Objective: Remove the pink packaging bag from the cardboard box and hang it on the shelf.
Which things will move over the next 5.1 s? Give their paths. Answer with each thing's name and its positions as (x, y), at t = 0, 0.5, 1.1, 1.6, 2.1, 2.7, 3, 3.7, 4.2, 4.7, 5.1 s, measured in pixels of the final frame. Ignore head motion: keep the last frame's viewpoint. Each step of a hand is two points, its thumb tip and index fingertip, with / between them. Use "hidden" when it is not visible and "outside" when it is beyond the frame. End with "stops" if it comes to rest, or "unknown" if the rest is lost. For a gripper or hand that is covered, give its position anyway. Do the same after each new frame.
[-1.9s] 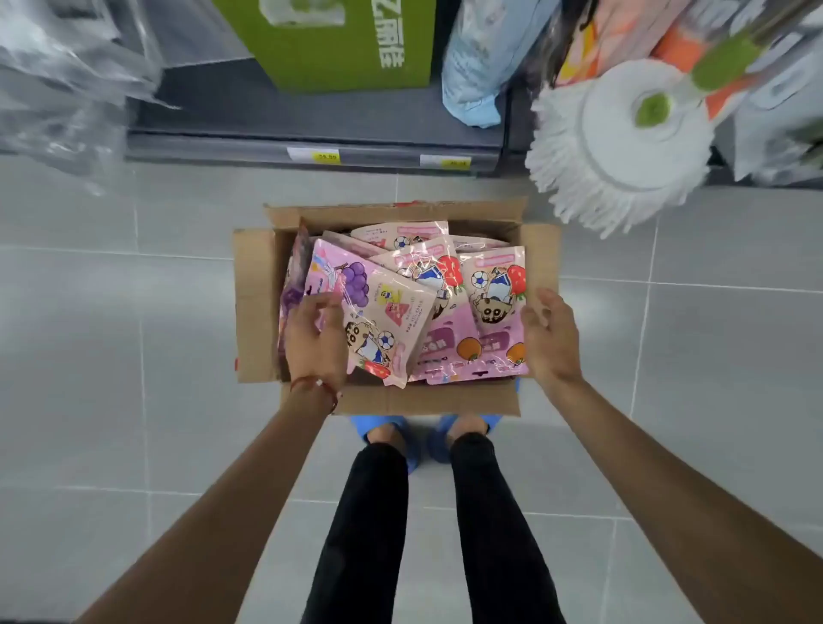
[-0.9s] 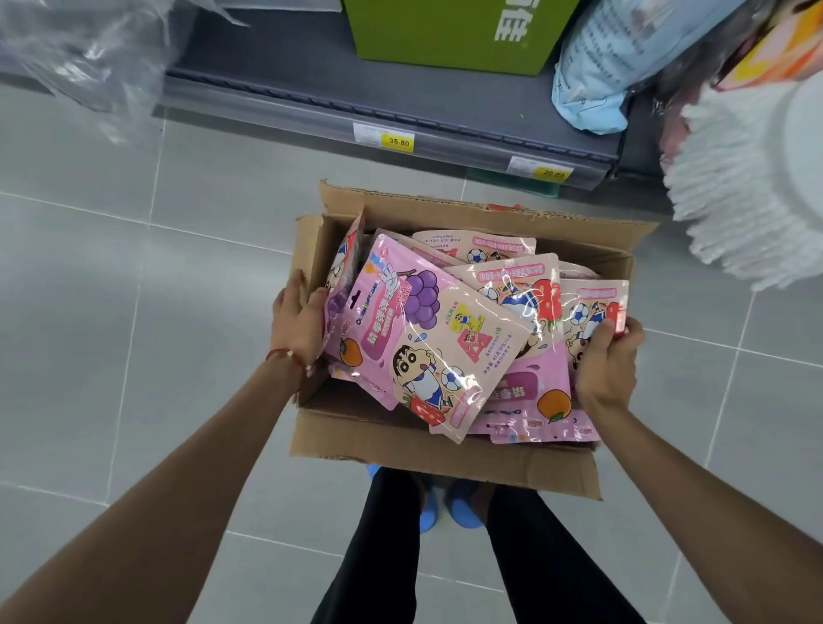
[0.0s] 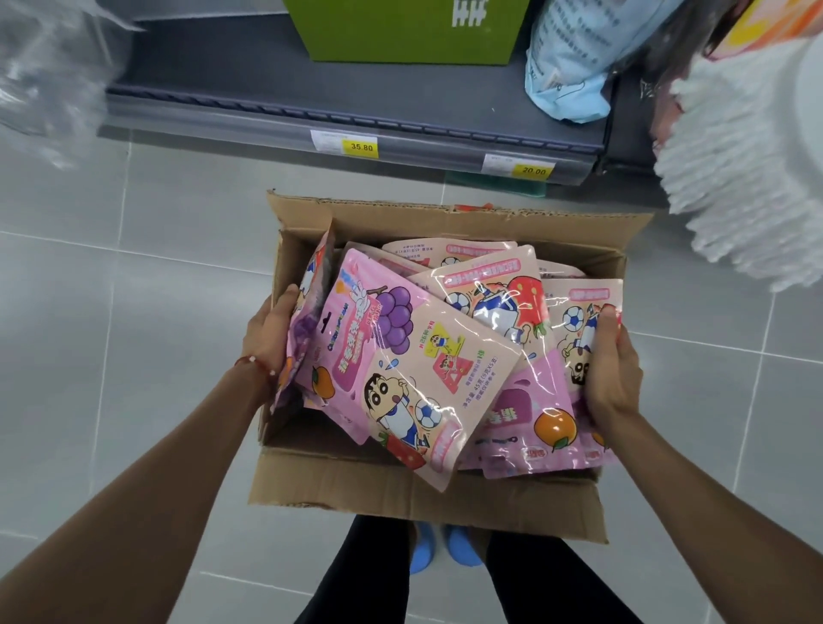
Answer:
open cardboard box: (440, 363) (483, 411) hidden hidden hidden hidden hidden hidden hidden outside outside
pink cartoon candy bag: (411, 364) (452, 410) hidden hidden hidden hidden hidden hidden hidden outside outside
pink cartoon candy bag: (508, 322) (581, 367) hidden hidden hidden hidden hidden hidden hidden outside outside
pink cartoon candy bag: (305, 313) (314, 327) hidden hidden hidden hidden hidden hidden hidden outside outside
left hand: (291, 282)/(304, 298) (274, 272)/(307, 298) unknown
right hand: (611, 311)/(582, 323) (738, 383)/(673, 384) unknown

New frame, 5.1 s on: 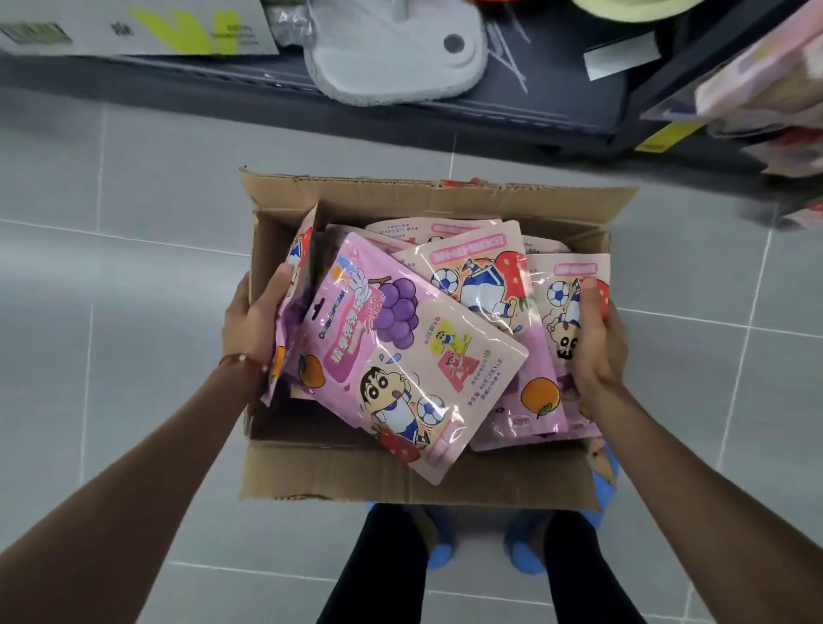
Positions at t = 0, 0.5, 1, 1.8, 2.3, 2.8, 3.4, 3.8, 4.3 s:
open cardboard box: (427, 341) (408, 346) stops
pink cartoon candy bag: (409, 354) (397, 356) (385, 352) (596, 340) (584, 351) (653, 396) hidden hidden hidden
pink cartoon candy bag: (489, 299) (483, 297) (483, 297) (446, 344) (448, 340) (456, 383) hidden hidden hidden
left hand: (283, 265)/(276, 270) (245, 311)/(214, 300) (358, 413)/(340, 406) (451, 371)/(394, 341) (470, 277)/(426, 239) (452, 364)/(386, 340) unknown
right hand: (591, 280)/(571, 292) (609, 318)/(634, 300) (428, 380)/(468, 325) (643, 402)/(646, 379) (618, 409)/(614, 396) (698, 471)/(689, 448) unknown

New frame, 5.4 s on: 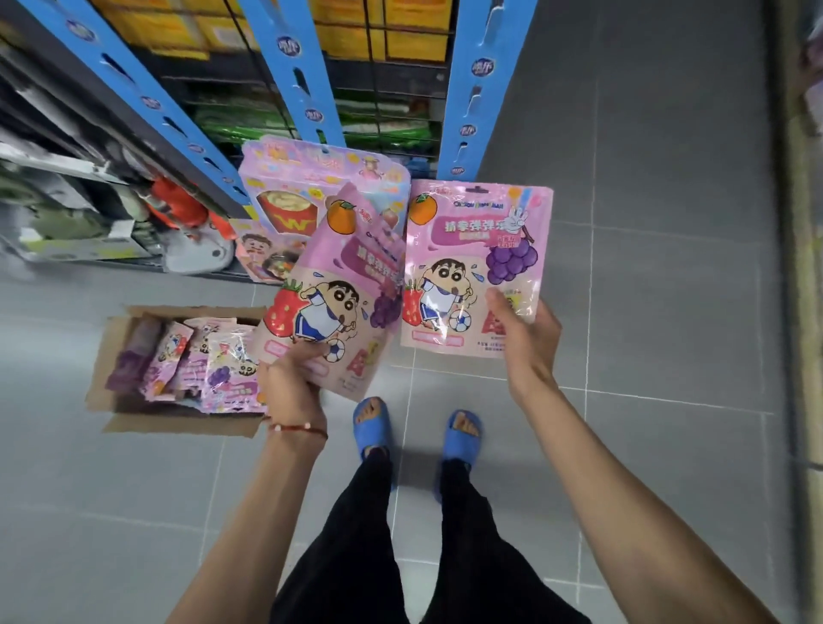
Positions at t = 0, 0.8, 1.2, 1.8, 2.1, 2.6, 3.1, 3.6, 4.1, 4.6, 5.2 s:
pink cartoon candy bag: (476, 268) (473, 249) (470, 257) (466, 251) (507, 232) (507, 232) (507, 232) hidden hidden hidden hidden
pink cartoon candy bag: (337, 293) (336, 297) (344, 319) (356, 321) (396, 278) (426, 232) (428, 233) (451, 253) (451, 236) stops
left hand: (328, 352)/(317, 344) (342, 352)/(321, 330) (346, 360)/(327, 341) (362, 376)/(341, 351) (408, 351)/(386, 318) (422, 308)/(421, 283) (433, 286)/(419, 274) (473, 301)/(463, 304) (403, 380)/(411, 373) (161, 518)/(177, 500) outside/(2, 513)
right hand: (491, 294)/(498, 290) (487, 275)/(497, 268) (484, 281)/(492, 275) (486, 289)/(496, 276) (496, 290)/(502, 277) (521, 257)/(512, 253) (523, 269)/(519, 262) (521, 292)/(518, 283) (460, 320)/(454, 312) (214, 465)/(207, 461) (90, 459)/(87, 453)

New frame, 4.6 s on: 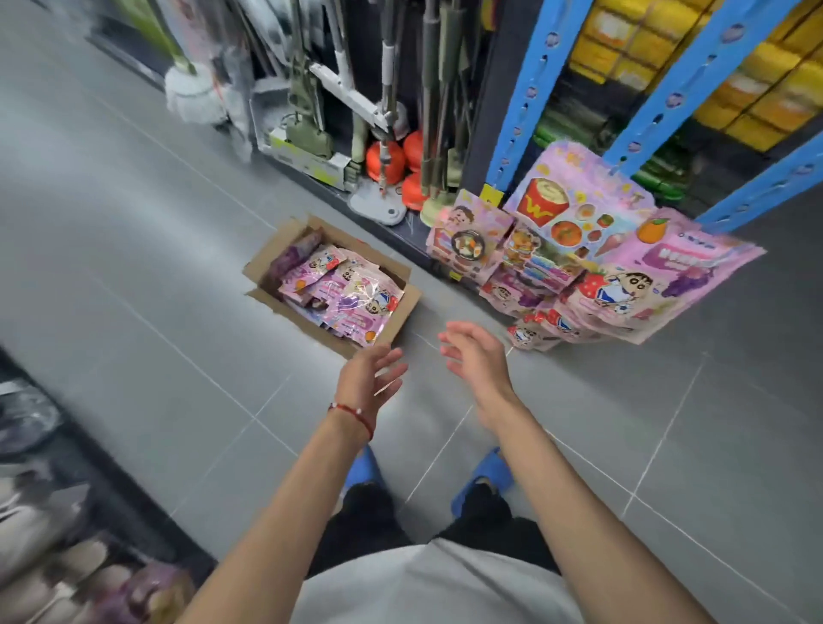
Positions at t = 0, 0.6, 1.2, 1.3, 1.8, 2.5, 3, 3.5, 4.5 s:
pink cartoon candy bag: (365, 306) (365, 306) (365, 306) (365, 306) (356, 307) (348, 291) (316, 266) (320, 281) (325, 278)
pink cartoon candy bag: (294, 255) (294, 255) (294, 255) (294, 255) (294, 255) (294, 255) (305, 245) (320, 259) (298, 252)
left hand: (389, 349)/(395, 346) (244, 294)/(257, 296) (284, 274)/(289, 271) (286, 280)/(292, 276) (305, 295)/(309, 298) (310, 282)/(314, 284) (289, 233)/(289, 229) (314, 245)/(315, 234) (285, 213)/(286, 202)
right hand: (447, 333)/(443, 328) (332, 292)/(331, 288) (337, 279)/(336, 269) (339, 285)/(336, 273) (360, 305)/(362, 270) (350, 287)/(363, 270) (322, 249)/(331, 233) (330, 262)/(341, 249) (345, 273)/(358, 281)

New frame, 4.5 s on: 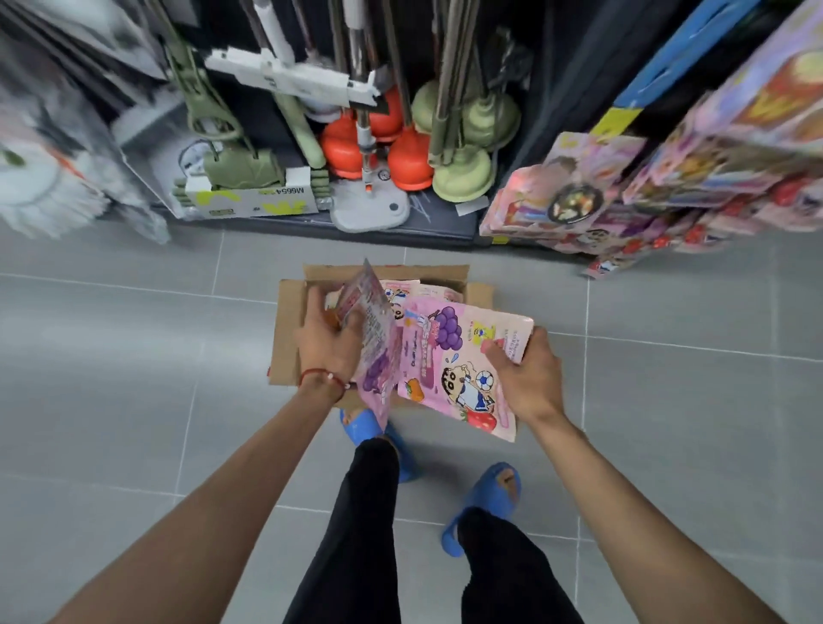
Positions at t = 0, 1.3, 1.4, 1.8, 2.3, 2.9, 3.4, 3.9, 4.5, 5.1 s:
pink cartoon candy bag: (463, 364) outside outside outside outside outside outside outside stops
pink cartoon candy bag: (369, 337) outside outside outside outside outside outside outside outside outside
left hand: (355, 308)/(344, 291) outside outside outside outside outside outside outside outside outside
right hand: (488, 342)/(509, 341) outside outside outside outside outside outside outside outside outside

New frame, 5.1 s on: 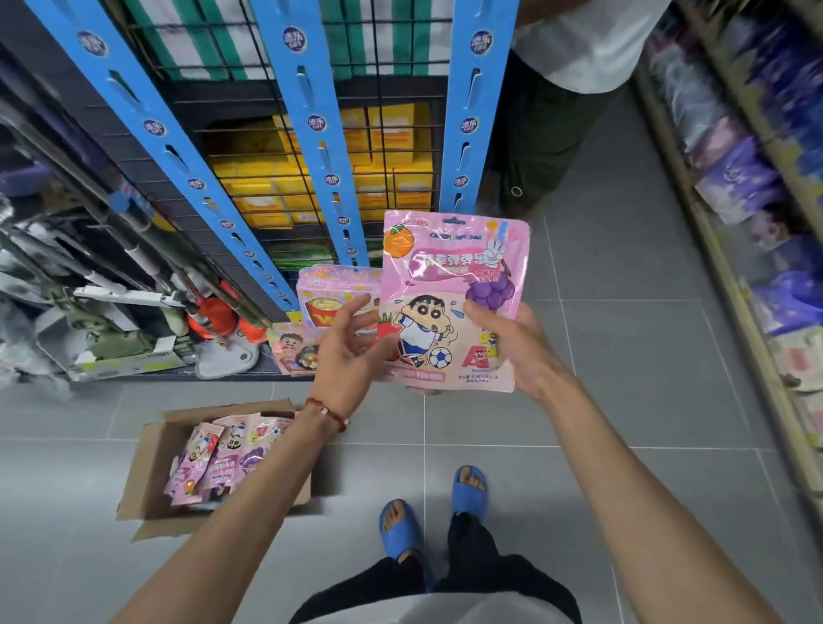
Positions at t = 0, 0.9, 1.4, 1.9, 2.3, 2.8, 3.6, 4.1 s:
pink cartoon candy bag: (453, 301) (456, 281) (450, 271) (467, 259) (467, 259) hidden hidden hidden
pink cartoon candy bag: (264, 444) (264, 444) (264, 444) (264, 444) (264, 444) (264, 444) (260, 462) (278, 463)
left hand: (391, 338)/(370, 302) (396, 310)/(388, 304) (396, 332)/(394, 318) (315, 454)/(312, 439) (134, 603)/(135, 587) (70, 542)/(77, 531) (172, 515)/(173, 510) (199, 459)/(204, 455)
right hand: (462, 310)/(466, 297) (477, 282)/(478, 270) (468, 302)/(478, 290) (388, 430)/(407, 402) (229, 529)/(242, 505) (163, 480)/(163, 467) (236, 454)/(238, 435) (269, 441)/(268, 425)

